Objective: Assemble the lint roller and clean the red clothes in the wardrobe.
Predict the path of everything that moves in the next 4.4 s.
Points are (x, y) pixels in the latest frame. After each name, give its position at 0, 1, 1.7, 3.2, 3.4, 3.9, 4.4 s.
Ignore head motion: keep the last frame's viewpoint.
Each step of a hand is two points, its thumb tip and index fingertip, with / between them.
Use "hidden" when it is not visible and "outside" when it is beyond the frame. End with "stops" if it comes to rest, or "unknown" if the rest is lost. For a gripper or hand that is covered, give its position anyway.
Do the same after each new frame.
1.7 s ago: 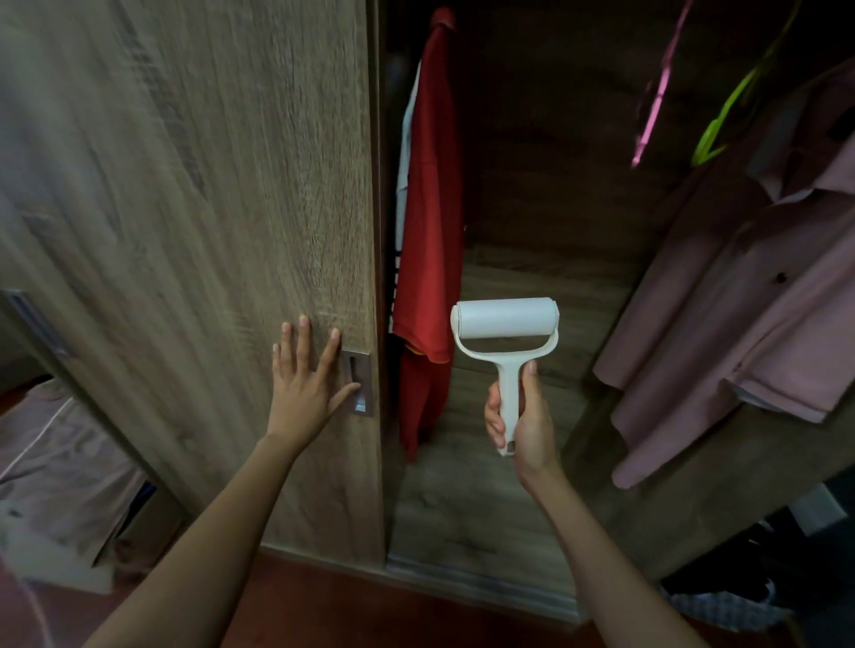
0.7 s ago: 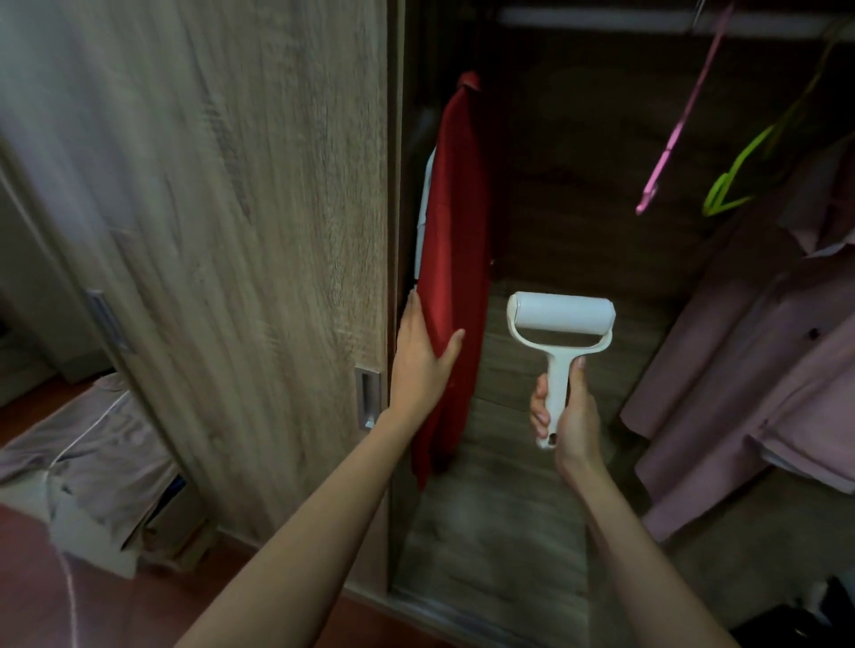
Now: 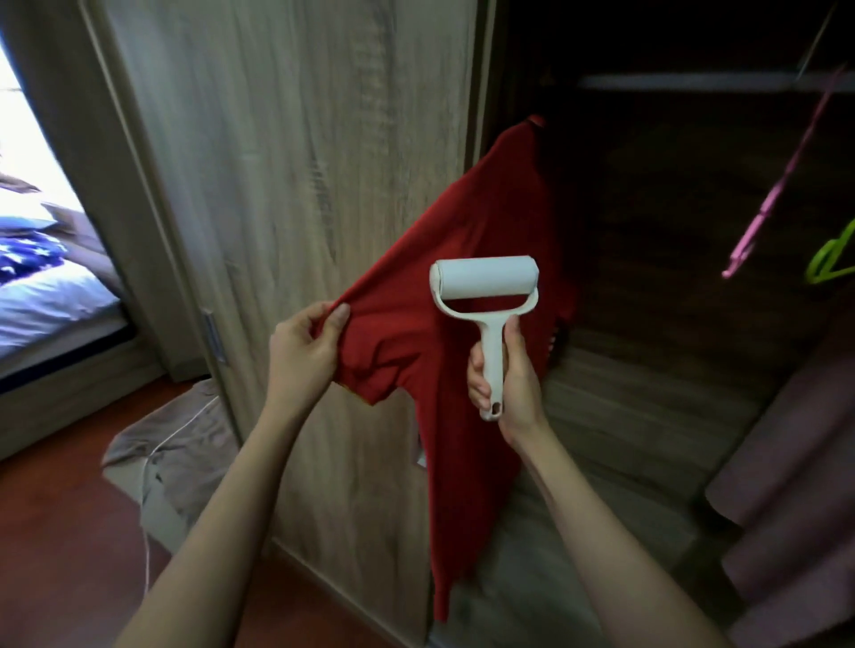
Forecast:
white lint roller: (490, 317) (448, 305) (439, 316) (424, 357) (421, 326) (420, 382) (458, 325)
red polo shirt: (470, 337) (438, 322) (433, 330) (453, 334) (459, 333) (454, 312) (439, 333)
left hand: (344, 305)/(356, 317) (324, 331)/(349, 306) (314, 332)/(345, 310) (311, 341)/(341, 298) (308, 342)/(340, 296) (302, 339)/(336, 292) (306, 348)/(338, 297)
right hand: (513, 317)/(478, 368) (464, 307)/(436, 360) (454, 315)/(428, 370) (432, 361)/(416, 402) (430, 334)/(414, 375) (423, 387)/(411, 421) (456, 333)/(444, 372)

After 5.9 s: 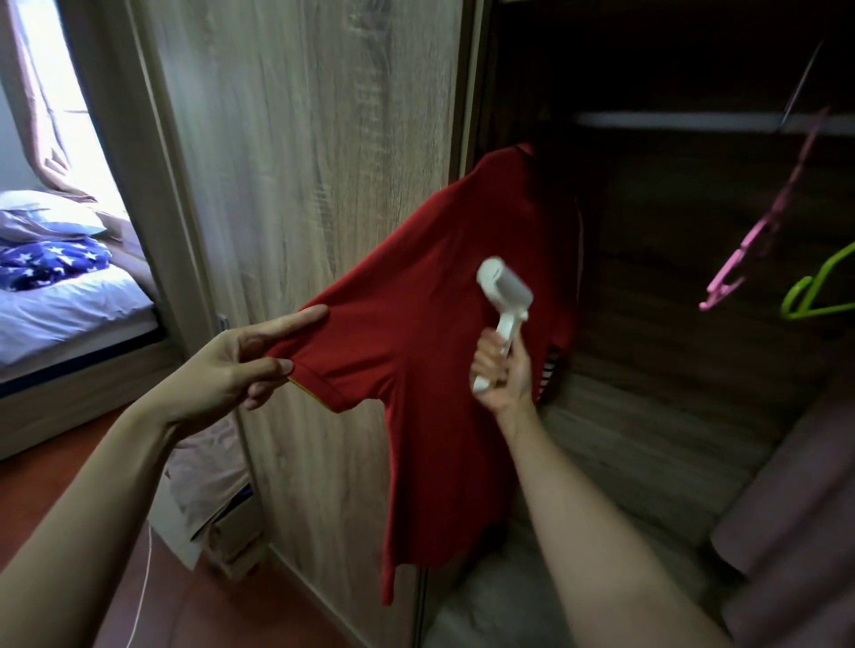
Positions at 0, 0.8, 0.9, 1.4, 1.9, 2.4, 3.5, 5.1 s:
white lint roller: (509, 313) (504, 259) (497, 276) (444, 297) (406, 343) (418, 377) (508, 272) (494, 291)
red polo shirt: (452, 347) (447, 338) (445, 339) (424, 332) (452, 336) (458, 327) (444, 330) (446, 330)
right hand: (500, 322)/(486, 346) (491, 281)/(479, 306) (482, 295)/(472, 322) (450, 309)/(432, 348) (420, 347)/(403, 385) (428, 382)/(413, 416) (508, 287)/(492, 311) (480, 305)/(461, 333)

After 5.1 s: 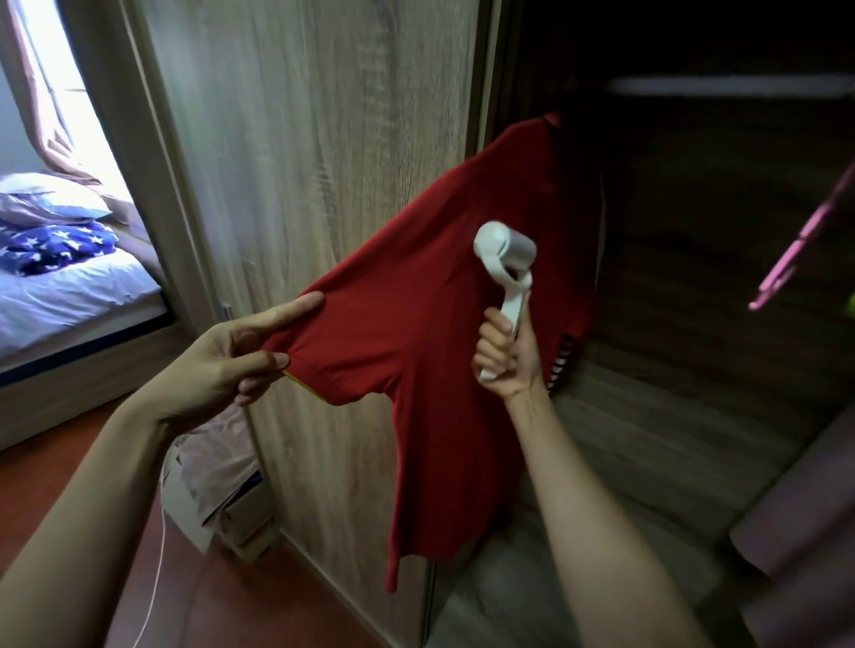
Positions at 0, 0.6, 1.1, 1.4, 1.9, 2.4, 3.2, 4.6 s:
white lint roller: (513, 283) (469, 354) (389, 363) (404, 332) (403, 251) (485, 400) (620, 517) hidden
red polo shirt: (461, 327) (464, 338) (468, 319) (472, 312) (448, 347) (488, 316) (529, 332) hidden
left hand: (286, 364)/(322, 305) (284, 374)/(324, 311) (282, 375)/(320, 312) (279, 372)/(318, 308) (284, 373)/(321, 312) (356, 428)/(377, 367) (469, 476)/(480, 427) unknown
right hand: (497, 297)/(477, 329) (478, 357)/(461, 402) (409, 356)/(408, 407) (429, 326)/(418, 380) (435, 252)/(413, 304) (520, 406)/(488, 438) (650, 526)/(601, 548) unknown

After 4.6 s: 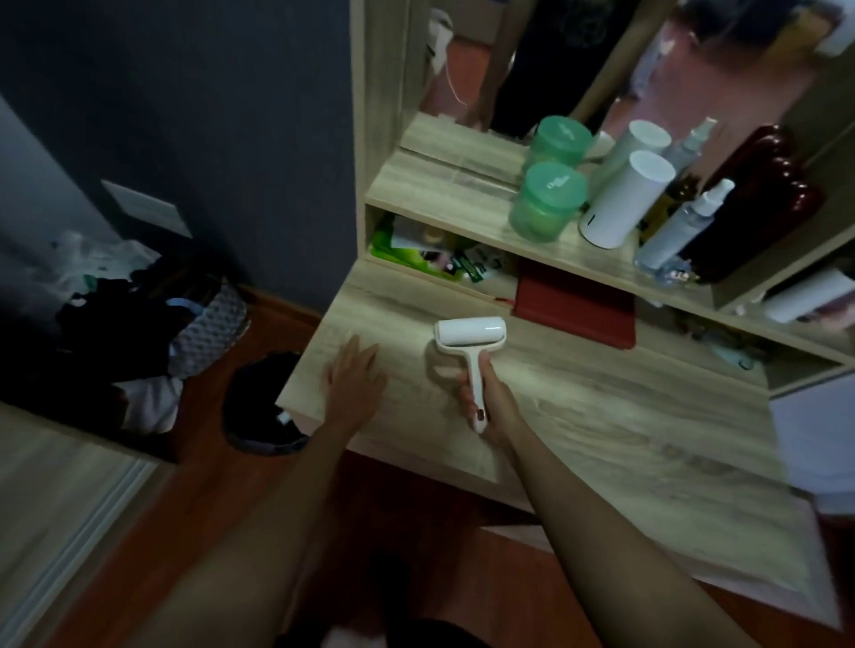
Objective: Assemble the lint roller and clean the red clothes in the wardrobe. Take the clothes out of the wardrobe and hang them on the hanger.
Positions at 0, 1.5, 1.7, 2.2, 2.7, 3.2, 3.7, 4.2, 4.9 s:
white lint roller: (473, 355) (353, 433) hidden hidden hidden hidden hidden hidden hidden
left hand: (382, 375)/(374, 347) outside unknown
right hand: (483, 352)/(457, 381) outside unknown

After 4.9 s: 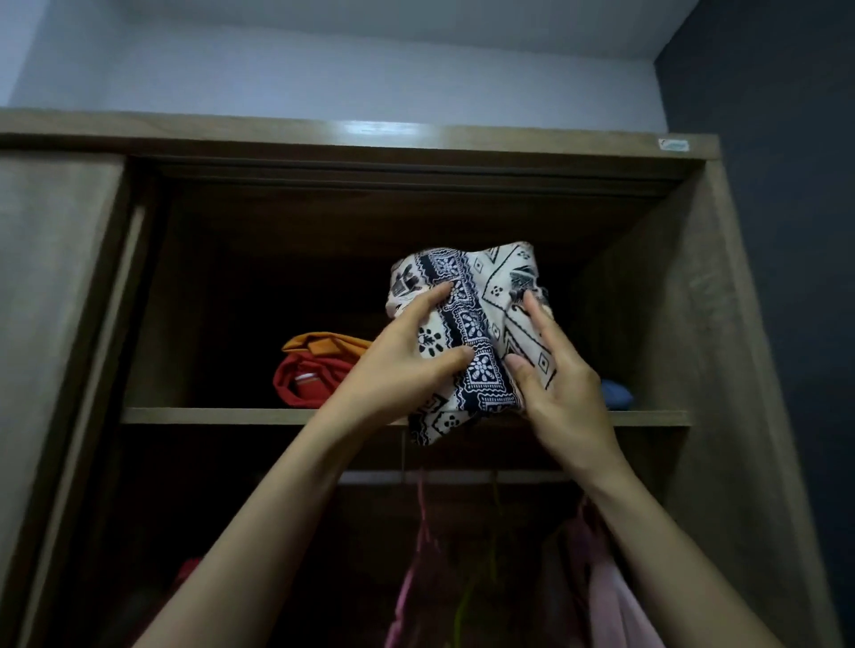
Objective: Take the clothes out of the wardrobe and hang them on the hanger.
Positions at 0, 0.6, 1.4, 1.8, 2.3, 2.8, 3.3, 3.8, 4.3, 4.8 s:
black and white patterned garment: (470, 334) (537, 331) (524, 367) stops
orange garment: (327, 345) (327, 345) (327, 345) (327, 345) (334, 347) (337, 317) (310, 331) (321, 330) (336, 314) (336, 372)
left hand: (473, 344)/(458, 275) (530, 347)/(512, 296) (470, 344)/(466, 302) (294, 320)/(283, 290) (319, 333)/(333, 323) (309, 310)/(324, 277) (310, 355)/(281, 288) (302, 402)/(289, 350) (326, 384)/(326, 366) (288, 341)/(306, 336)
right hand: (508, 354)/(525, 291) (568, 349)/(582, 301) (545, 355)/(551, 320) (404, 317)/(413, 316) (368, 347)/(361, 350) (382, 335)/(374, 303) (310, 350)/(345, 305) (342, 339)/(338, 345) (373, 304)/(360, 284) (350, 402)/(356, 370)

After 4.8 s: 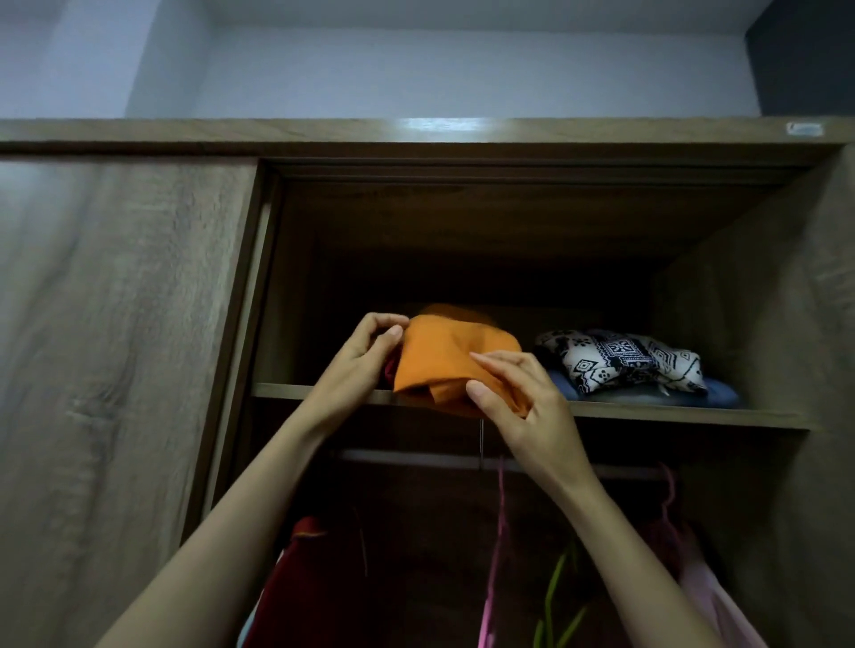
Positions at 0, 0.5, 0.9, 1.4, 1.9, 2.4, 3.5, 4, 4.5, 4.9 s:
orange garment: (454, 358) (463, 366) (483, 334) outside outside outside outside outside outside outside
left hand: (400, 329)/(412, 324) (451, 358)/(445, 312) (463, 355)/(457, 286) outside/(356, 627) outside outside outside outside outside outside
right hand: (469, 387)/(466, 358) (486, 366)/(481, 336) (516, 366)/(512, 313) outside outside outside outside outside outside outside

